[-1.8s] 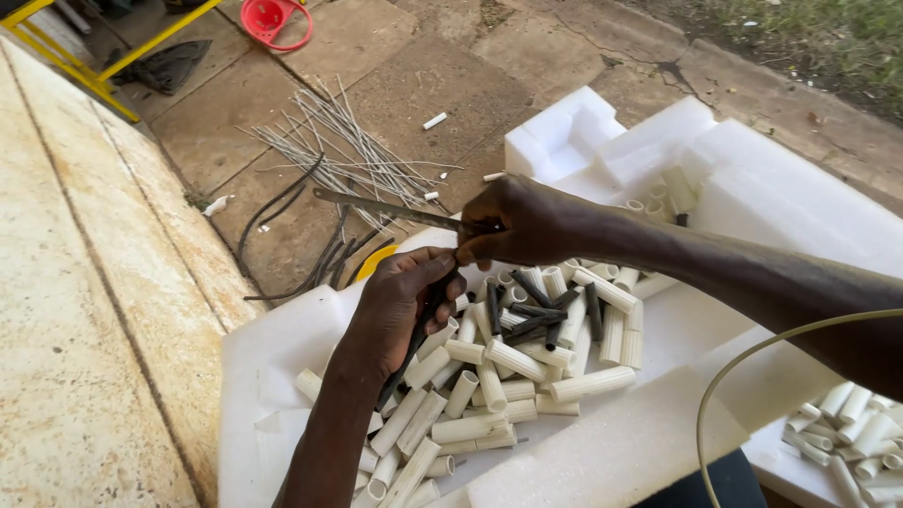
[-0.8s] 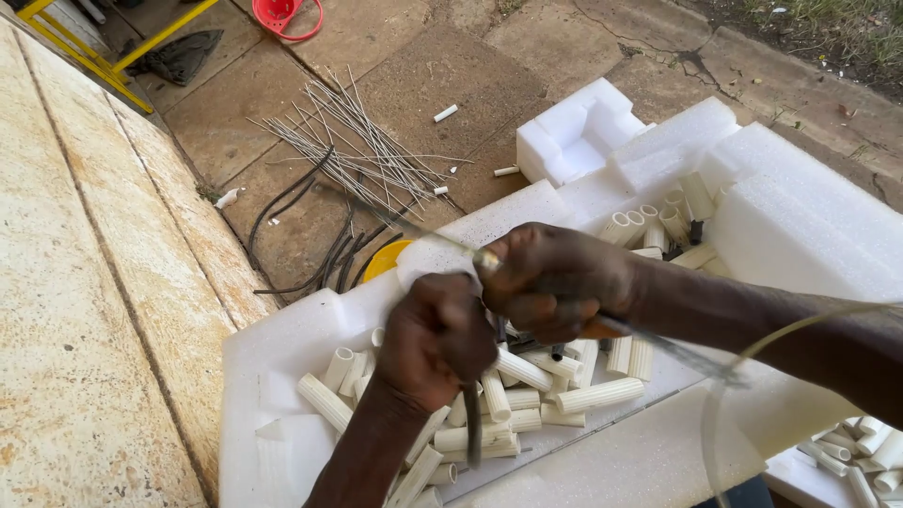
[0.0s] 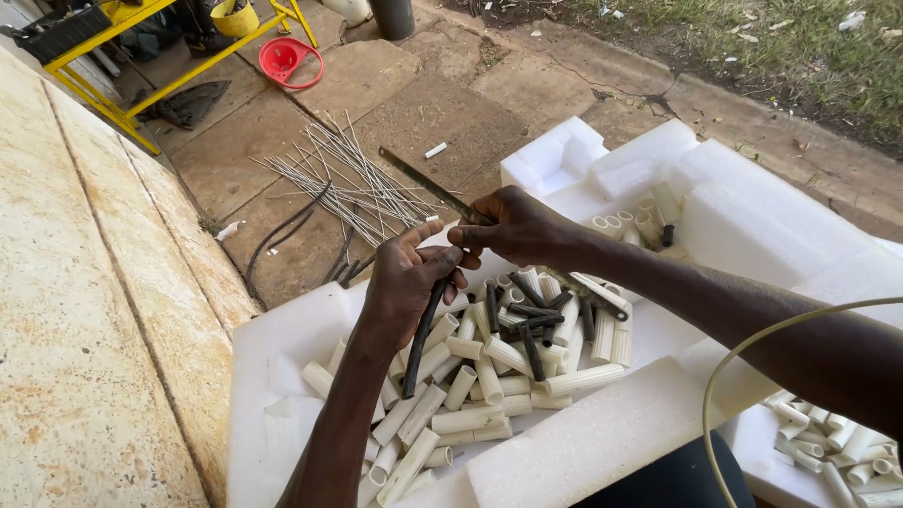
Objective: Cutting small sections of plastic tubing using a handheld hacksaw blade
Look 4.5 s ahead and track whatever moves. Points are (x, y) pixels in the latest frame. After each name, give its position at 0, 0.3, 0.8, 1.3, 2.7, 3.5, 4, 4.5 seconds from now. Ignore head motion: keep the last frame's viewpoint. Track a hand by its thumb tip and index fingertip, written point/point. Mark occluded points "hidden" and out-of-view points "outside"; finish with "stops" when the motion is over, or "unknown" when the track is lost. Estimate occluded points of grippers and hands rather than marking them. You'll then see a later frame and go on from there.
hacksaw blade: (501, 233) (520, 198) (501, 216) (476, 237) (495, 241) (495, 245) (497, 246) (509, 251)
long black plastic tube: (427, 317) (449, 249) (445, 247) (450, 240) stops
left hand: (460, 249)/(444, 225) (457, 248)/(455, 233) (448, 249)/(440, 243) (450, 247)/(447, 242) (453, 243)/(445, 239) (451, 245)/(436, 232) (452, 246)/(442, 242) (455, 248)/(447, 246)
right hand: (446, 238)/(468, 252) (489, 191)/(499, 209) (481, 213)/(483, 226) (482, 242)/(458, 230) (513, 263)/(490, 248) (505, 255)/(490, 249) (516, 263)/(491, 249) (539, 279)/(507, 252)

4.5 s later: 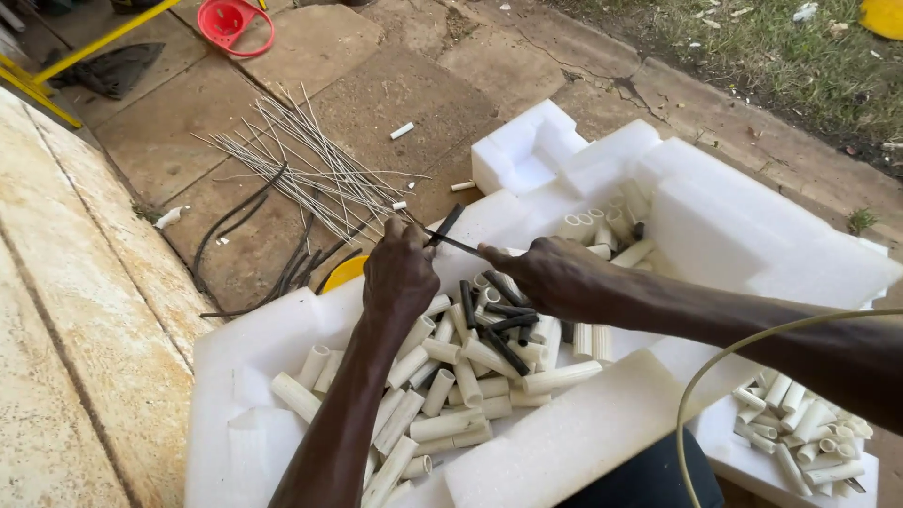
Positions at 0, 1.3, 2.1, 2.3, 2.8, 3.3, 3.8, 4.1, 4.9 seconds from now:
hacksaw blade: (494, 260) (469, 260) (463, 250) (514, 274) (498, 270) (499, 265) (535, 277) (562, 272) (456, 222)
long black plastic tube: (430, 243) (431, 248) (436, 240) (437, 243) (434, 245) (439, 243) (445, 246) (432, 242) (427, 224)
left hand: (432, 252)/(422, 250) (432, 254)/(423, 253) (433, 249)/(429, 250) (433, 247)/(430, 248) (434, 256)/(430, 254) (438, 253)/(433, 253) (440, 252)/(437, 248) (431, 248)/(428, 243) (438, 219)/(437, 211)
right hand: (526, 291)/(491, 260) (488, 275)/(458, 255) (481, 276)/(459, 258) (535, 303)/(503, 275) (528, 301)/(490, 270) (535, 301)/(495, 269) (569, 302)/(534, 279) (577, 292)/(537, 269) (440, 209)/(465, 233)

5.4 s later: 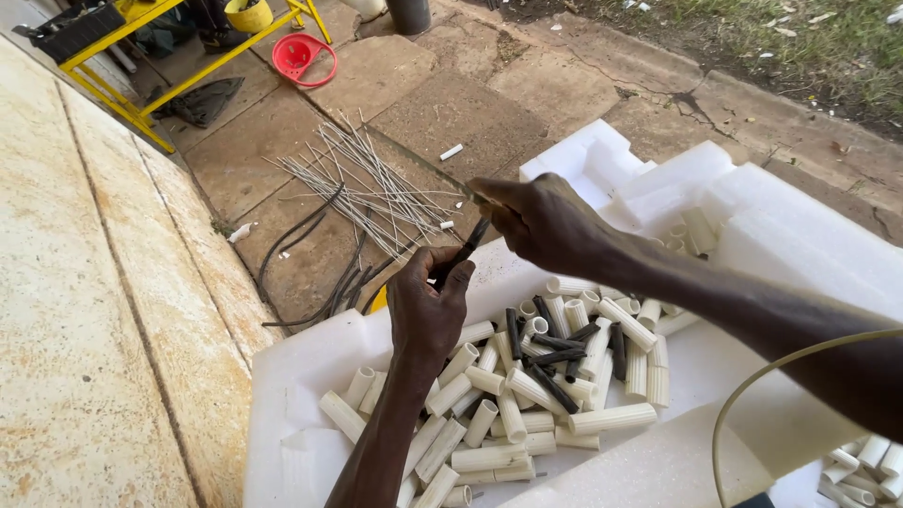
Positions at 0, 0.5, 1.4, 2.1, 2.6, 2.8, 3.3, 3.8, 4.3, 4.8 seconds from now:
hacksaw blade: (480, 202) (479, 253) (503, 276) (505, 275) (492, 275) (497, 281) (495, 273) (503, 267) (520, 270) (513, 243)
long black plastic tube: (459, 257) (443, 256) (456, 266) (443, 264) (435, 253) (431, 252) (444, 252) (452, 253) (460, 261) (453, 254)
left hand: (470, 259)/(461, 252) (452, 256)/(449, 253) (465, 276)/(456, 278) (457, 266)/(442, 270) (445, 254)/(446, 260) (441, 252)/(442, 256) (450, 259)/(455, 258) (457, 264)/(460, 263) (462, 266)/(466, 263) (454, 263)/(458, 264)
right hand: (486, 203)/(466, 186) (493, 264)/(468, 249) (496, 283)/(510, 289) (492, 274)/(520, 283) (478, 282)/(490, 292) (489, 281)/(498, 293) (489, 285)/(494, 288) (486, 258)/(488, 279) (487, 259)/(503, 288) (502, 246)/(493, 237)

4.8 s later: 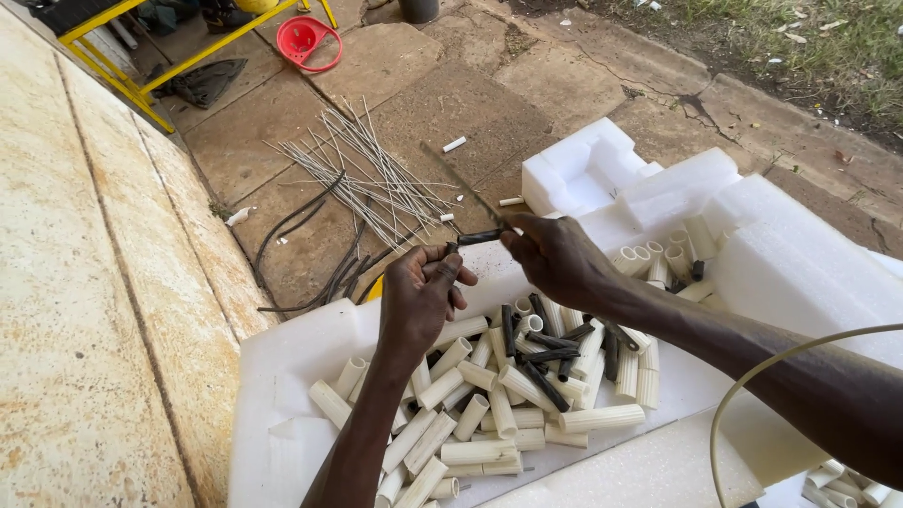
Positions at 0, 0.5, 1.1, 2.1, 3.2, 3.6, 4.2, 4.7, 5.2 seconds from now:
hacksaw blade: (515, 237) (501, 275) (515, 287) (510, 302) (504, 253) (516, 267) (525, 265) (522, 274) (522, 247)
long black plastic tube: (454, 246) (458, 257) (473, 273) (436, 262) (476, 274) (477, 294) (526, 327) (525, 334) (498, 305)
left hand: (455, 254)/(459, 255) (464, 263)/(465, 270) (482, 283)/(478, 287) (442, 268)/(446, 277) (484, 273)/(494, 273) (491, 268)/(501, 285) (504, 286)/(505, 307) (503, 309)/(510, 335) (503, 281)/(510, 313)
right hand: (504, 239)/(495, 229) (486, 273)/(500, 285) (496, 284)/(510, 292) (493, 300)/(513, 311) (488, 269)/(493, 271) (491, 257)/(508, 299) (513, 275)/(528, 307) (525, 298)/(553, 329) (506, 282)/(517, 308)

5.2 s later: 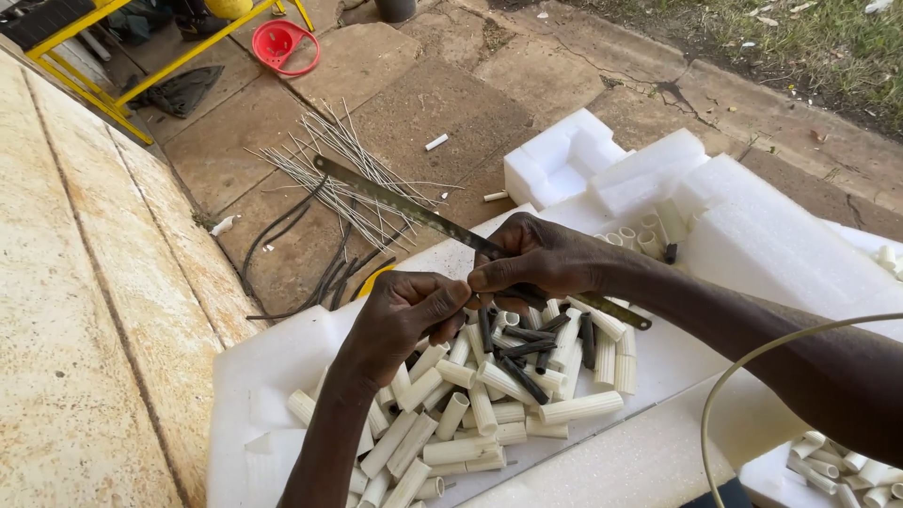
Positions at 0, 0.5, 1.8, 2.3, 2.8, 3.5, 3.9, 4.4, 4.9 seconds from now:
hacksaw blade: (483, 246) (479, 261) (489, 239) (464, 266) (452, 276) (481, 293) (448, 279) (443, 273) (440, 276)
long black plastic tube: (463, 303) (470, 303) (424, 253) (425, 267) stops
left hand: (466, 280)/(476, 311) (478, 270)/(485, 327) (425, 263)/(422, 240) (417, 279)/(418, 267) (433, 278)/(427, 273) (430, 277)/(430, 273) (427, 279)/(423, 279) stops
right hand: (468, 281)/(481, 306) (457, 283)/(489, 313) (481, 242)/(469, 234) (470, 266)/(453, 254) (458, 286)/(437, 265) (488, 304)/(475, 291) (461, 299)/(442, 279) (458, 287)/(432, 265) (453, 288)/(427, 269)

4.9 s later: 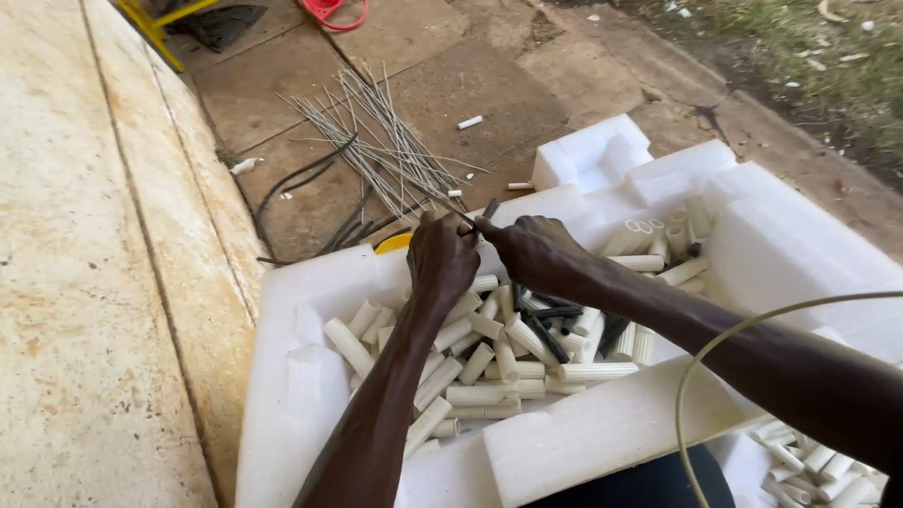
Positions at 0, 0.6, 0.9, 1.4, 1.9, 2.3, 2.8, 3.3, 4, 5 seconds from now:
hacksaw blade: (491, 237) (508, 244) (516, 249) (506, 242) (510, 250) (533, 253) (524, 252) (529, 257) (533, 257) (581, 269)
right hand: (502, 251)/(478, 229) (521, 267)/(500, 247) (527, 273)/(504, 238) (516, 256)/(492, 228) (528, 276)/(500, 242) (547, 282)/(522, 257) (532, 267)/(515, 256) (538, 271)/(519, 256) (546, 279)/(524, 260) (607, 291)/(575, 271)

